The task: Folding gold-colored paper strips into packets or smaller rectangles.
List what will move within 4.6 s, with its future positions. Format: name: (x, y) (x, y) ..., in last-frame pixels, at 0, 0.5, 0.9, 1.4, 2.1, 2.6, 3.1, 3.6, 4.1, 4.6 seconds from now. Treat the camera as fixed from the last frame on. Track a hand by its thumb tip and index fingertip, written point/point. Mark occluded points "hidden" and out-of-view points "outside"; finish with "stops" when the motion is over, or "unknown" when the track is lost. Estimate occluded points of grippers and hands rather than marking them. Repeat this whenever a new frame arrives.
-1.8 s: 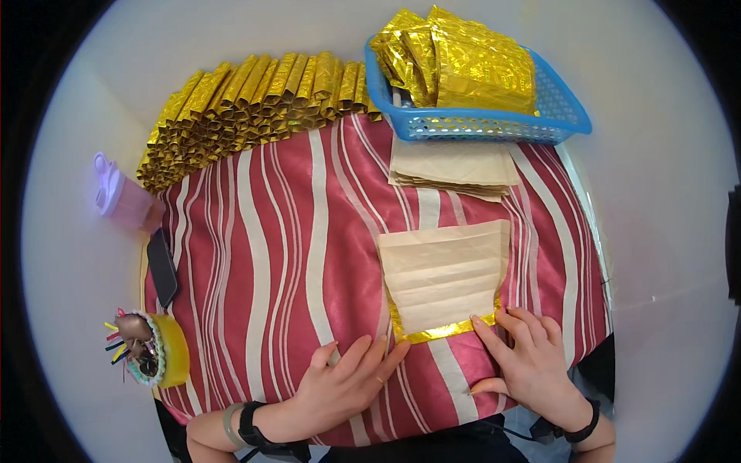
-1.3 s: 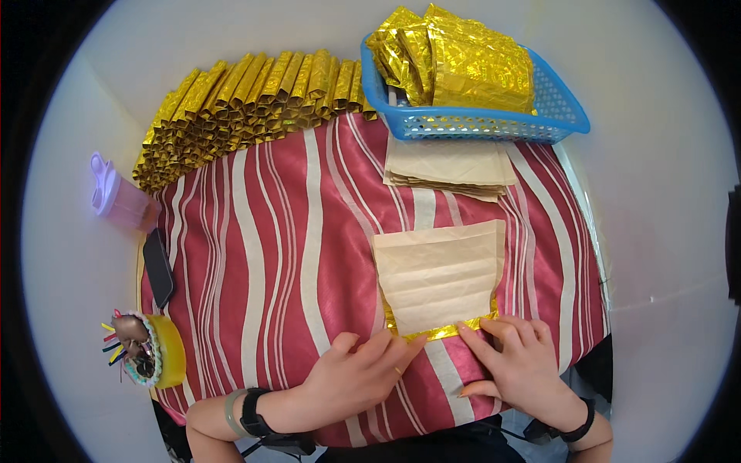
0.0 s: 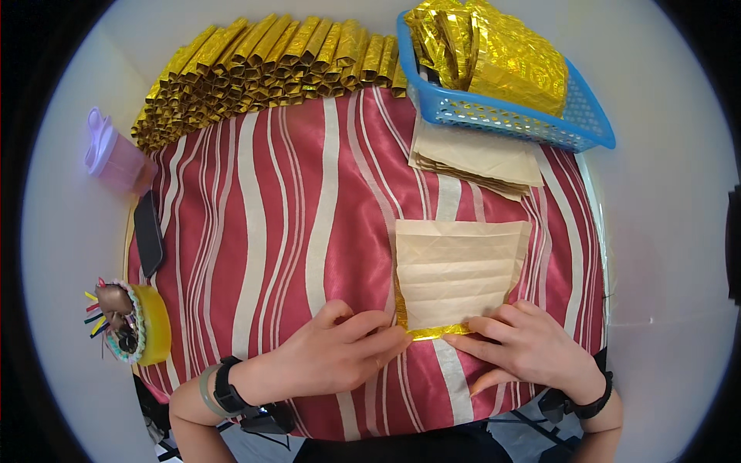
gold foil paper sheet with tan back: (459, 278) (462, 275) (462, 274) (464, 274) (458, 279) (458, 273) (485, 300) (479, 336) (463, 327) (460, 328)
left hand: (375, 357)/(401, 339) (378, 354)/(398, 336) (373, 353)/(400, 339) (376, 351)/(397, 336) (369, 349)/(394, 337) (383, 342)/(396, 334) (426, 325)/(428, 261) (439, 315)/(486, 275) (419, 295)/(429, 288) (396, 315)/(402, 299)
right hand: (478, 394)/(454, 334) (474, 392)/(448, 338) (461, 386)/(431, 334) (474, 386)/(449, 338) (509, 367)/(507, 328) (501, 326)/(508, 315) (456, 403)/(441, 375) (536, 309)/(529, 274) (511, 309)/(500, 285) (506, 311)/(505, 282)

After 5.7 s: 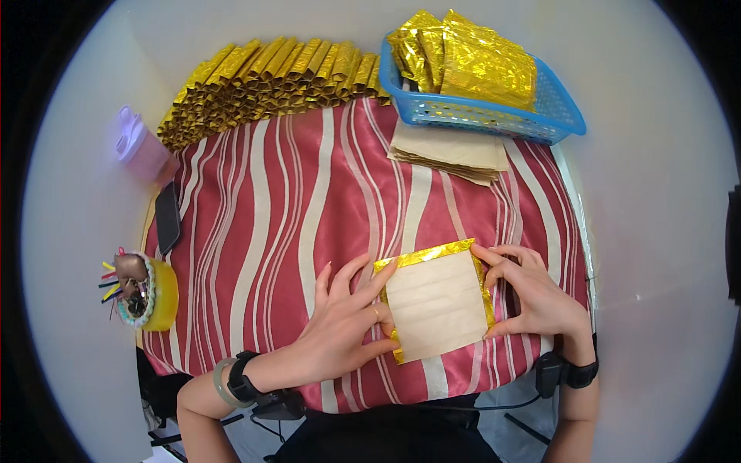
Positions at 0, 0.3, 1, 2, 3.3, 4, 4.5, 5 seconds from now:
gold foil paper sheet with tan back: (435, 302) (437, 300) (435, 302) (434, 300) (439, 301) (441, 294) (439, 285) (433, 285)
left hand: (390, 348)/(379, 334) (393, 348)/(394, 338) (400, 367)/(393, 357) (395, 361)/(391, 355) (397, 357)/(387, 350) (392, 358)/(392, 341) (396, 343)/(393, 334) (387, 334)/(390, 325)
right hand: (486, 340)/(479, 271) (484, 336)/(491, 288) (494, 333)/(491, 323) (487, 340)/(490, 326) (484, 337)/(492, 323) (491, 333)/(495, 316) (492, 319)/(499, 310) (481, 314)/(487, 287)

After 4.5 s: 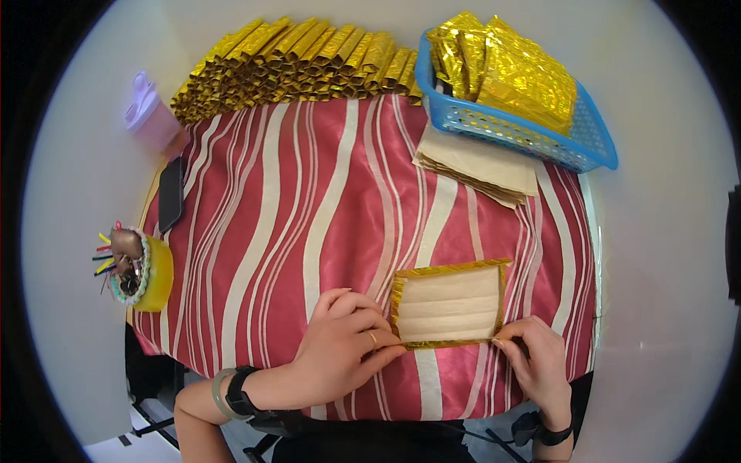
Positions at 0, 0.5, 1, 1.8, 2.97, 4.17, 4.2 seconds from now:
gold foil paper sheet with tan back: (448, 304) (441, 304) (441, 305) (457, 286) (444, 309) stops
left hand: (395, 359)/(394, 349) (387, 348)/(392, 341) (383, 349)/(387, 339) (379, 333)/(387, 297) (406, 284)/(419, 274) (387, 379)/(387, 354) (386, 379)/(385, 353)
right hand: (496, 345)/(504, 338) (485, 339)/(496, 312) (498, 347)/(495, 330) (479, 386)/(490, 336) (509, 296)/(495, 280) (491, 351)/(503, 324) (490, 351)/(502, 324)

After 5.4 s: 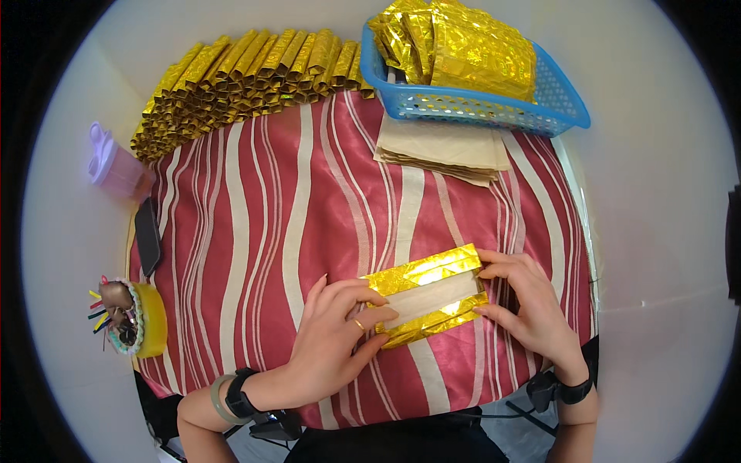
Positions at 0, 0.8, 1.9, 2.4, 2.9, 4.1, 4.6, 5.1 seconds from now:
gold foil paper sheet with tan back: (427, 296) (446, 304) (436, 314) (439, 331) (442, 336) (438, 323) (433, 325) (443, 308)
left hand: (379, 342)/(391, 318) (401, 297)/(397, 260) (376, 288)/(364, 268) (363, 299)/(368, 293) (369, 322)/(389, 319) (383, 377)/(377, 362) (378, 367)/(396, 354) (390, 345)/(402, 330)
right hand: (480, 310)/(485, 278) (486, 260)/(489, 239) (462, 264)/(479, 245) (488, 287)/(481, 263) (500, 308)/(490, 302) (491, 337)/(503, 328) (459, 364)/(462, 313) (489, 290)/(482, 254)

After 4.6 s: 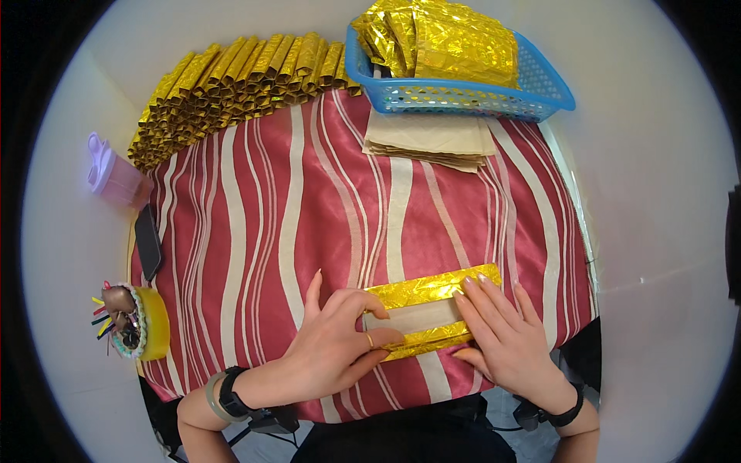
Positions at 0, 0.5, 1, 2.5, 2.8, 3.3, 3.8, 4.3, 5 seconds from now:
gold foil paper sheet with tan back: (431, 313) (439, 295) (440, 295) (431, 282) (429, 283) (429, 278) (431, 278) (453, 263) (456, 274)
left hand: (378, 358)/(396, 344) (388, 334)/(399, 319) (413, 297)/(436, 273) (407, 353)/(406, 333) (402, 361)/(402, 345) (400, 352)/(398, 343) (401, 342)/(402, 335) (378, 323)/(398, 313) (391, 305)/(391, 259)
right hand: (459, 351)/(459, 299) (485, 276)/(475, 239) (479, 280)/(491, 259) (458, 351)/(460, 335) (461, 348)/(465, 343) (461, 344)/(461, 335) (459, 341)/(455, 329) (460, 369)/(451, 328) (388, 362)/(404, 265)

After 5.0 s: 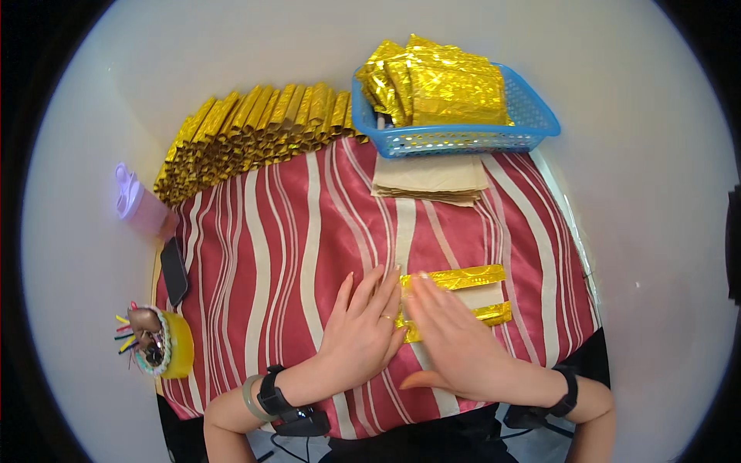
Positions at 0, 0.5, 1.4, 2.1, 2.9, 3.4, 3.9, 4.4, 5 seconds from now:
gold foil paper sheet with tan back: (459, 299) (461, 302) (440, 308) (438, 293) (427, 295) stops
left hand: (401, 331)/(400, 288) (398, 336)/(395, 286) (397, 338)/(395, 285) (384, 286)/(392, 238) (437, 364)/(437, 348) (435, 356)/(435, 348) (423, 361)/(425, 346) (430, 369)/(454, 340) (367, 303)/(382, 282)
right hand: (399, 381)/(411, 293) (399, 368)/(416, 286) (465, 327)/(479, 271) (471, 351)/(475, 300) (490, 342)/(480, 329) (483, 337)/(479, 325) (478, 322)/(481, 310) (482, 291)/(489, 281) (469, 327)/(471, 284)

